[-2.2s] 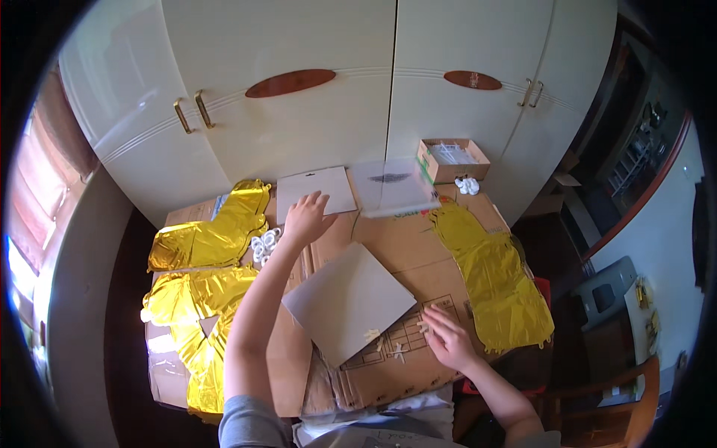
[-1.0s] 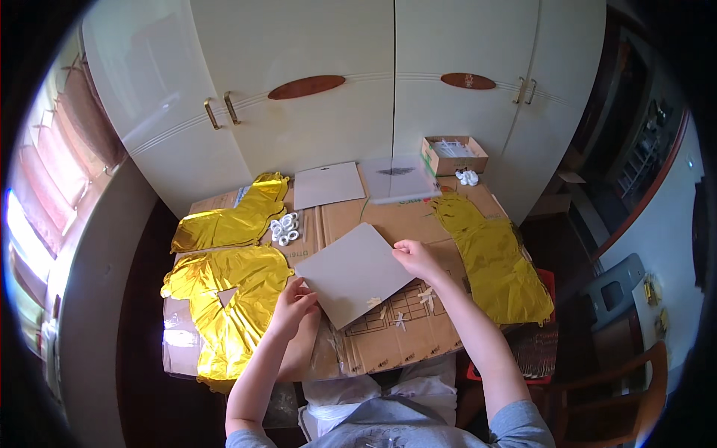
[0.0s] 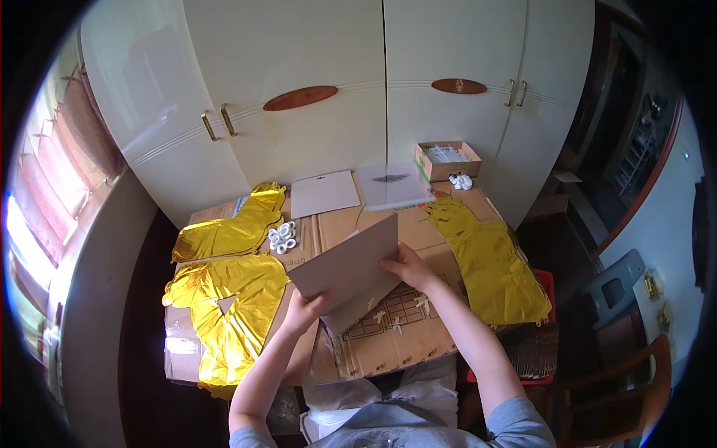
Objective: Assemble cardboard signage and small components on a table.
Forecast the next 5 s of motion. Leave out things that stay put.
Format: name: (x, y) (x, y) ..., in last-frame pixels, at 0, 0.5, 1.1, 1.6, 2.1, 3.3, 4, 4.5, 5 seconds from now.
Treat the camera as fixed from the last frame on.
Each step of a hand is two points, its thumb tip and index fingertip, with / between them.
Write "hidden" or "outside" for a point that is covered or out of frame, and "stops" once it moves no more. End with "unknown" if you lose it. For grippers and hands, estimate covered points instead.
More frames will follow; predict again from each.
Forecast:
grey cardboard sheets: (346, 267) (342, 247) (341, 248) (337, 244) (344, 258) (342, 260) (338, 256) (345, 266) (347, 271)
left hand: (325, 291)/(325, 276) (320, 264)/(319, 256) (319, 272)/(323, 268) (319, 271)/(320, 265) (309, 282)/(313, 269) (322, 281)/(321, 269) (322, 279)/(319, 270) (325, 285)/(323, 270) (324, 287)/(324, 271)
right hand: (383, 259)/(381, 242) (426, 213)/(409, 203) (364, 279)/(359, 279) (366, 270)/(362, 273) (385, 262)/(383, 270) (391, 265)/(383, 270) (383, 259)/(388, 263) (389, 270)/(392, 277) (388, 272)/(394, 281)

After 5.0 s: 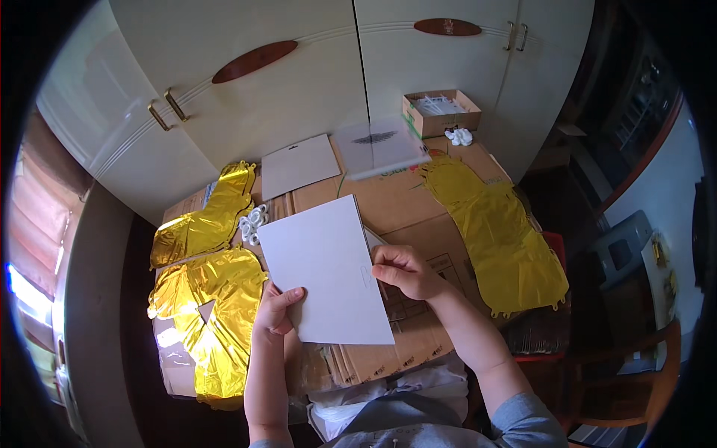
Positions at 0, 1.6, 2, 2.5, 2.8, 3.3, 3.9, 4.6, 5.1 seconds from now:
grey cardboard sheets: (324, 272) (322, 264) (325, 267) (321, 260) (324, 261) (319, 259) (338, 267) stops
left hand: (301, 290)/(302, 266) (306, 288)/(301, 274) (307, 289)/(302, 273) (309, 290)/(301, 275) (314, 291)/(307, 278) (306, 292)/(302, 281) (322, 300)/(321, 290) (318, 296)/(317, 287) (317, 291)/(318, 285)
right hand: (374, 271)/(384, 280) (381, 265)/(384, 261) (383, 273)/(385, 274) (381, 265)/(381, 261) (384, 256)/(386, 252) (380, 252)/(376, 243) (388, 249)/(392, 242) (391, 257)/(392, 251) (396, 258)/(391, 261)

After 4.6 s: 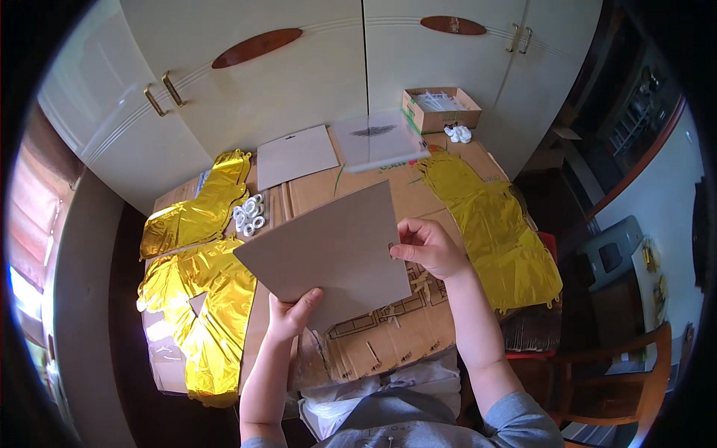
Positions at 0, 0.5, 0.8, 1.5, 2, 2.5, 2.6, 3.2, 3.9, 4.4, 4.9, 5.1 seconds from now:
grey cardboard sheets: (330, 254) (335, 257) (330, 254) (325, 248) (321, 247) (336, 257) (334, 259) (326, 249) (253, 172) (285, 149) (294, 155) (294, 155)
left hand: (317, 289)/(315, 280) (316, 285)/(316, 277) (316, 284)/(316, 278) (314, 283)/(312, 275) (308, 280)/(309, 271) (322, 291)/(320, 281) (322, 292)/(320, 283) (309, 284)/(306, 272) (243, 193)/(249, 189) (295, 150)/(298, 146) (304, 151)/(319, 161) (313, 217)/(302, 205)
right hand: (394, 251)/(394, 244) (399, 251)/(393, 255) (382, 249)/(389, 240) (394, 239)/(396, 239) (398, 248)/(384, 234) (391, 243)/(392, 243) (391, 243)/(391, 243) (398, 239)/(388, 246) (383, 262)/(381, 259) (372, 252)/(371, 250) (378, 240)/(377, 237) (375, 251)/(375, 227)

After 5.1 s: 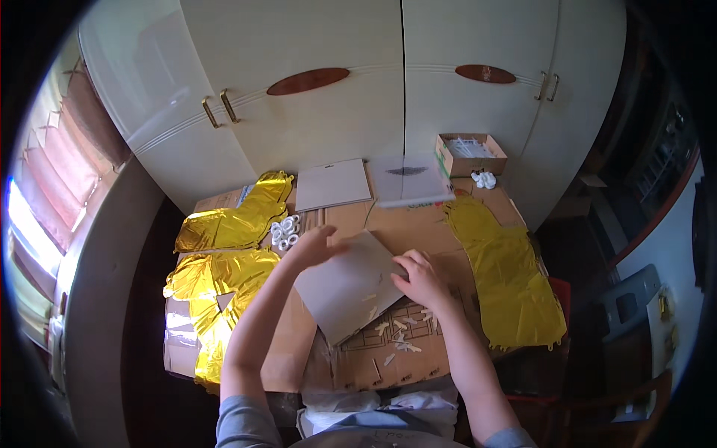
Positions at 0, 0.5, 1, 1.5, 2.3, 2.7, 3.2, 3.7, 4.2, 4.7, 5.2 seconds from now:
grey cardboard sheets: (350, 287) (349, 289) (351, 289) (346, 287) (358, 270) (342, 268) stops
left hand: (341, 243)/(333, 232) (317, 277)/(305, 263) (321, 274)/(311, 261) (320, 267)/(311, 256) (309, 287)/(301, 274) (313, 286)/(309, 272) (323, 289)/(322, 283) stops

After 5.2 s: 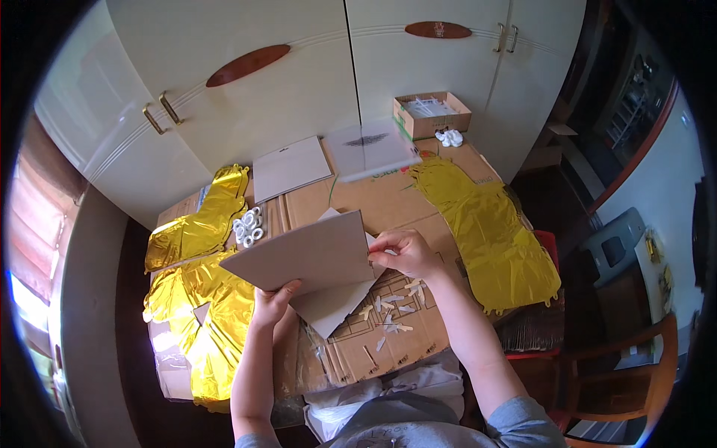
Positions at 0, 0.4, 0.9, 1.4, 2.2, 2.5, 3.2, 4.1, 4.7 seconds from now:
grey cardboard sheets: (307, 255) (305, 258) (300, 266) (310, 243) (307, 244) (312, 245) (309, 251) (305, 248) (296, 244)
right hand: (373, 261)/(369, 254) (374, 267)/(372, 264) (369, 284)/(365, 280) (371, 239)/(372, 229) (371, 244)/(368, 242) (371, 238)/(374, 232) (370, 253)/(365, 251) (373, 255)/(368, 255) (367, 253)/(369, 251)

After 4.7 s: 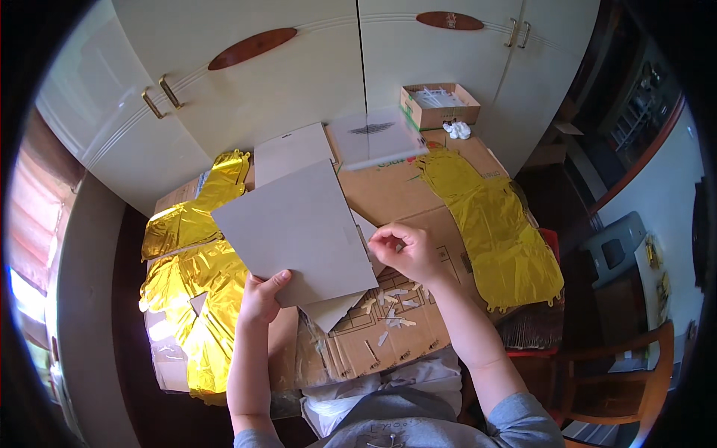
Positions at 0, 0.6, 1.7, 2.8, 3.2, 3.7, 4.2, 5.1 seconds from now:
grey cardboard sheets: (298, 234) (300, 236) (308, 251) (290, 231) (292, 236) (284, 232) (291, 232) (294, 234)
left hand: (287, 271)/(285, 257) (288, 274)/(283, 257) (293, 284)/(290, 261) (285, 274)/(278, 260) stops
right hand: (372, 245)/(374, 243) (384, 236)/(389, 238) (380, 270)/(387, 270) (373, 250)/(376, 246) (373, 257)/(380, 254) (386, 267)/(391, 265) (380, 256)/(383, 259) (375, 261)/(379, 263)

